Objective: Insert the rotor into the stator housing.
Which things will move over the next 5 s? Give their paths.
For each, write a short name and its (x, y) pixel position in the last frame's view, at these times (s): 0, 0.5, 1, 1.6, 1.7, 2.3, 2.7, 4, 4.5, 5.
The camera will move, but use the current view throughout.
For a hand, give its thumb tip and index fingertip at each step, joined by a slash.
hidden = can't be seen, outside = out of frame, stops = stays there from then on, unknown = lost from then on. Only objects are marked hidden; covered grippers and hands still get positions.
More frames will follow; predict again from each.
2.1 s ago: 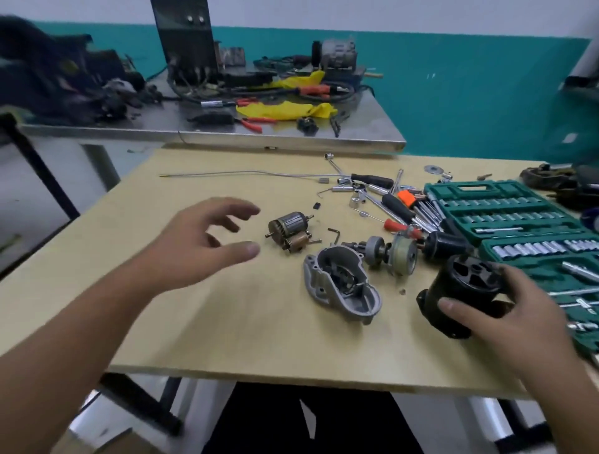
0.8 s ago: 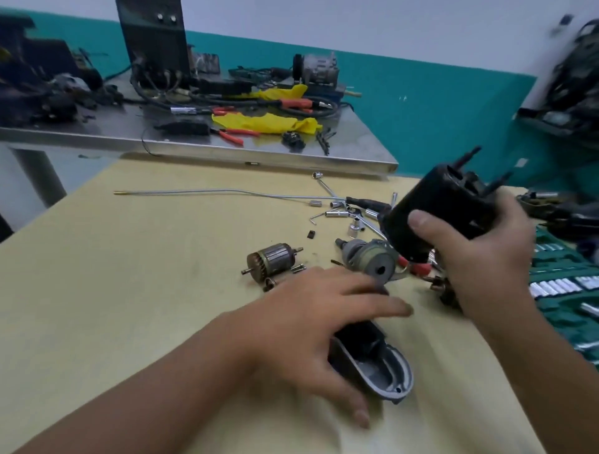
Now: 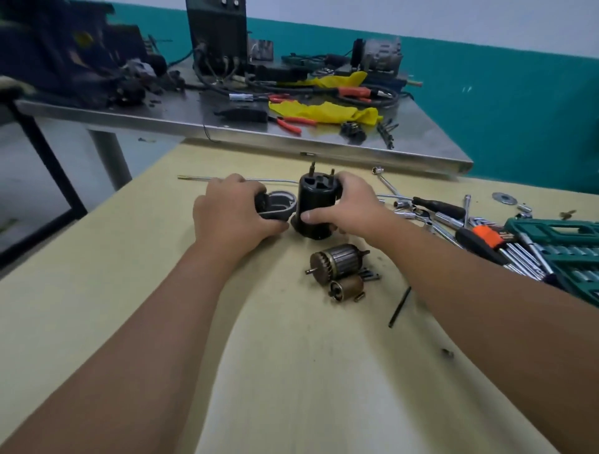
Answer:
black cylindrical stator housing: (317, 204) (328, 202) (328, 202) (328, 202) (328, 202) (329, 206) (304, 176) (319, 189) (323, 197) (344, 218)
rotor armature: (337, 263) (343, 256) (319, 229) (306, 245) (306, 246) (303, 256) (303, 256) (425, 199) (384, 218) (389, 220)
grey cast aluminium end housing: (273, 205) (272, 223) stops
small copper-coloured plunger: (347, 287) (347, 287) (347, 287) (360, 252) (378, 237) (360, 273) hidden (360, 314) stops
left hand: (291, 223)/(268, 197) (370, 264)/(335, 260) (326, 221)/(331, 210) (326, 254)/(318, 238) (328, 256)/(318, 238) (349, 206)/(314, 174) (260, 137)/(307, 152) (271, 164)/(314, 165) (281, 167)/(316, 181) (319, 184)/(341, 205)
right hand: (299, 217)/(321, 192) (394, 301)/(402, 294) (369, 296)/(374, 283) (344, 258)/(346, 252) (372, 231)/(364, 240) (339, 277)/(353, 261) (315, 273)/(320, 228) (463, 182)/(375, 172) (374, 222)/(380, 179) (376, 215)/(410, 204)

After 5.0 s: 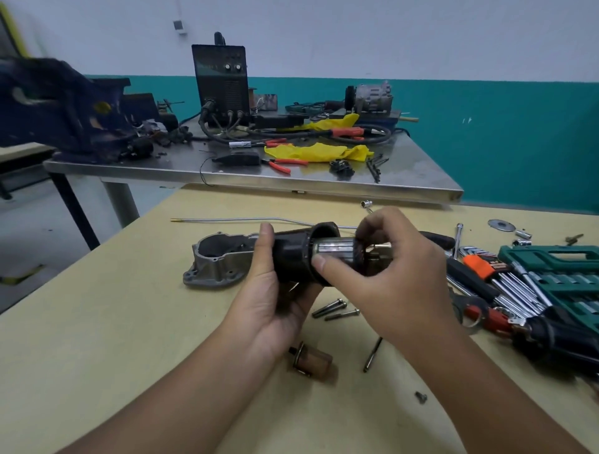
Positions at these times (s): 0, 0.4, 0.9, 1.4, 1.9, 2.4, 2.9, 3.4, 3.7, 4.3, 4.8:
black cylindrical stator housing: (299, 254) (299, 249) (278, 244) (307, 260) (305, 263) (292, 242) (326, 267) (320, 261) (334, 258) (327, 250) (312, 257)
rotor armature: (341, 255) (331, 244) (292, 249) (293, 246) (293, 244) (293, 241) (330, 274) hidden hidden hidden hidden
small copper-coloured plunger: (313, 361) (313, 361) (313, 361) (306, 343) (317, 340) (337, 339) stops
left hand: (275, 222)/(309, 241) (273, 219)/(313, 239) (256, 204)/(276, 223) (336, 276)/(308, 223) (331, 277)/(299, 223) (259, 215)/(294, 227) (294, 227)/(331, 242) (329, 266)/(305, 211) (368, 289)/(321, 206) (354, 274)/(321, 218) (332, 261)/(315, 219)
right hand: (320, 250)/(359, 237) (325, 243)/(344, 223) (321, 258)/(330, 265) (284, 363)/(308, 341) (296, 351)/(308, 326) (328, 282)/(333, 279) (336, 281)/(352, 282) (336, 284)/(347, 275) (334, 299)/(325, 275) (342, 304)/(329, 278) (304, 346)/(309, 333)

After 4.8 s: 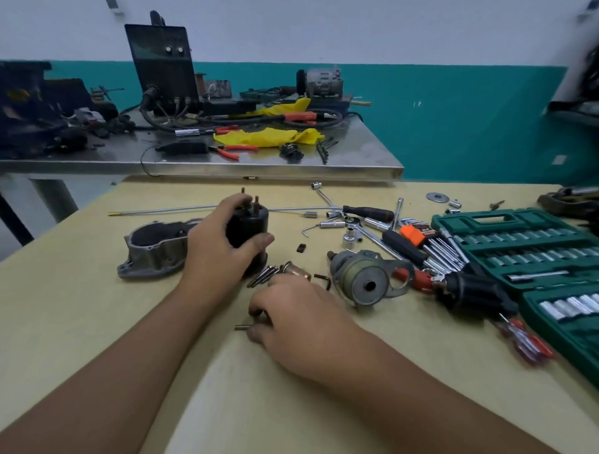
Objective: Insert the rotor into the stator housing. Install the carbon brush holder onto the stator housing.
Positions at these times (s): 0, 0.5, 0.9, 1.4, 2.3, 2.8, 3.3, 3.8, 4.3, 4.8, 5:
black cylindrical stator housing: (248, 236) (247, 222) stops
grey cast aluminium end housing: (157, 249) (157, 249) (180, 248) (162, 261) stops
small copper-coloured plunger: (296, 272) (296, 272) (295, 256) (290, 254) (277, 245) (315, 264) (320, 264) (313, 279) (308, 289) stops
pinion drive assembly with mounting plate: (363, 277) (363, 277) (363, 277) (363, 277) (357, 273) (389, 223) (404, 235) (363, 260) (298, 253) (282, 240) (300, 247)
black solenoid with copper terminals: (473, 295) (473, 295) (473, 295) (473, 295) (473, 295) (473, 295) (473, 295) (473, 295) (473, 295) (455, 268) (419, 252)
left hand: (272, 239)/(250, 199) (232, 218)/(213, 190) (195, 257)/(168, 220) (274, 252)/(276, 225) (275, 243)/(292, 236) (325, 277)/(322, 252) (323, 265)/(324, 250) (317, 271)/(312, 249) (268, 203)/(292, 212) (230, 197)/(282, 206) (278, 233)/(295, 212)
right hand: (243, 322)/(249, 311) (316, 245)/(320, 228) (301, 276)/(307, 261) (313, 265)/(304, 251) (344, 311)/(348, 250) (340, 266)/(403, 227) (441, 226)/(387, 218) (334, 301)/(355, 254) (411, 270)/(419, 216) (449, 306)/(433, 262) (421, 277)/(409, 226)

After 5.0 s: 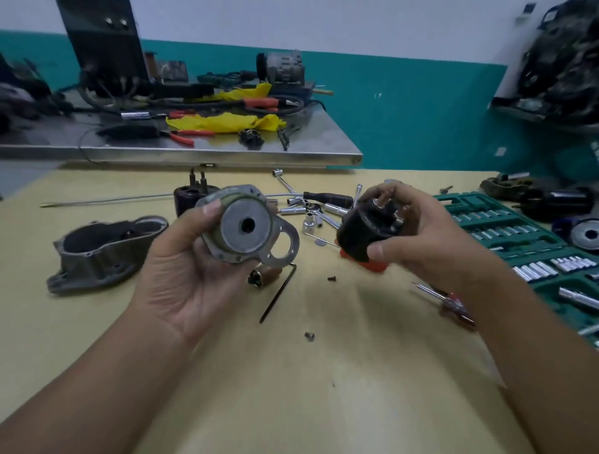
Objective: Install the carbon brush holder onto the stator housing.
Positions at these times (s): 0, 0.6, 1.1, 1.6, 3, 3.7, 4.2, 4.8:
pinion drive assembly with mounting plate: (245, 227) (231, 220) (236, 220) (247, 218) (231, 337) (216, 346) (221, 325) (202, 295)
black solenoid with copper terminals: (370, 231) (311, 234) (290, 250) (307, 250) (361, 278) (377, 270) stops
small short screw: (310, 336) (310, 336) (310, 336) (310, 336) (310, 336) (302, 324) (297, 315) (258, 304)
left hand: (225, 215)/(246, 195) (195, 187)/(260, 199) (204, 186)/(259, 193) (271, 214)/(257, 192) (233, 362)/(256, 331) (236, 316)/(229, 219) (240, 379)/(242, 353) (228, 321)/(218, 349)
right hand: (372, 256)/(362, 207) (303, 264)/(328, 211) (275, 274)/(307, 205) (267, 273)/(311, 229) (320, 304)/(327, 271) (304, 323)/(297, 326) (292, 325)/(286, 316) (266, 307)/(252, 303)

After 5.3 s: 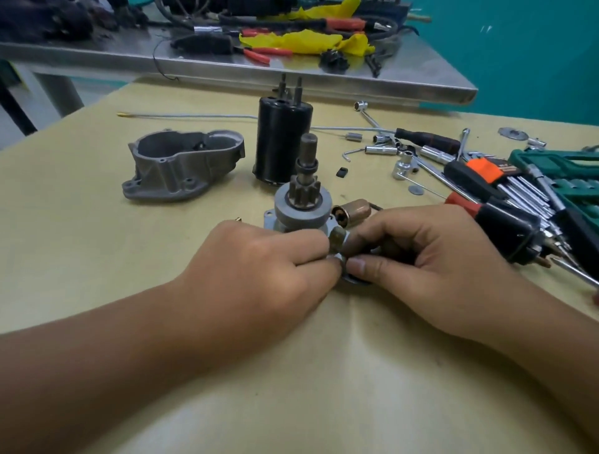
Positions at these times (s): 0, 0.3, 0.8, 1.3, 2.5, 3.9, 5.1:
pinion drive assembly with mounting plate: (304, 208) (302, 203) (301, 199) (301, 199) (297, 194) (294, 220) (296, 219)
left hand: (309, 260)/(310, 272) (317, 252)/(308, 269) (330, 246)/(311, 260) (331, 245)/(322, 252) (327, 244)/(339, 239) (323, 212)/(323, 199) (320, 204)/(341, 205)
right hand: (348, 266)/(344, 254) (347, 261)/(345, 248) (349, 256)/(337, 239) (357, 255)/(336, 231) (352, 280)/(358, 255) (349, 210)/(362, 205) (348, 214)/(365, 215)

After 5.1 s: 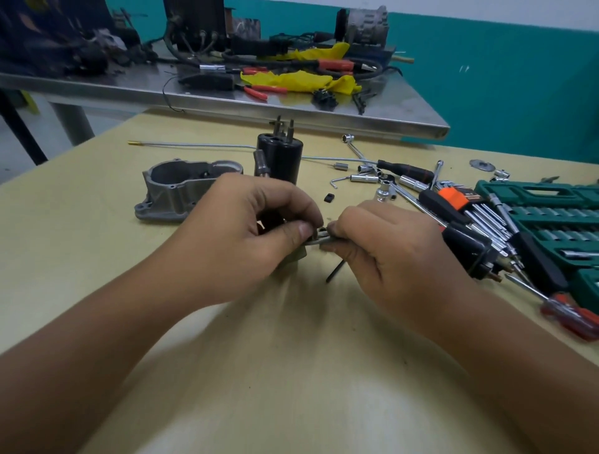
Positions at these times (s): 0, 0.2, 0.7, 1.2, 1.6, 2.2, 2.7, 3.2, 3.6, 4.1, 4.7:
pinion drive assembly with mounting plate: (285, 239) (287, 236) (287, 238) (282, 243) (282, 241) (315, 277) (313, 278) (316, 278) (322, 267) (325, 263) (323, 262)
black solenoid with copper terminals: (470, 251) (470, 251) (470, 251) (470, 251) (470, 251) (470, 251) (470, 251) (470, 251) (469, 234) (434, 207) (379, 228)
left hand: (306, 226)/(322, 227) (303, 225)/(318, 224) (301, 230)/(316, 233) (297, 234)/(308, 237) (297, 231)/(307, 234) (326, 224)/(339, 225) (321, 230)/(337, 229) (330, 241)/(347, 204) (321, 226)/(332, 178) (328, 226)/(338, 185) (323, 226)/(339, 186)
right hand: (328, 235)/(343, 236) (331, 234)/(349, 238) (330, 238)/(343, 240) (326, 242)/(340, 244) (327, 239)/(340, 240) (354, 220)/(356, 221) (352, 218)/(354, 219) (357, 220)/(361, 223) (413, 248)/(425, 209) (427, 247)/(437, 185) (392, 268)/(383, 199)

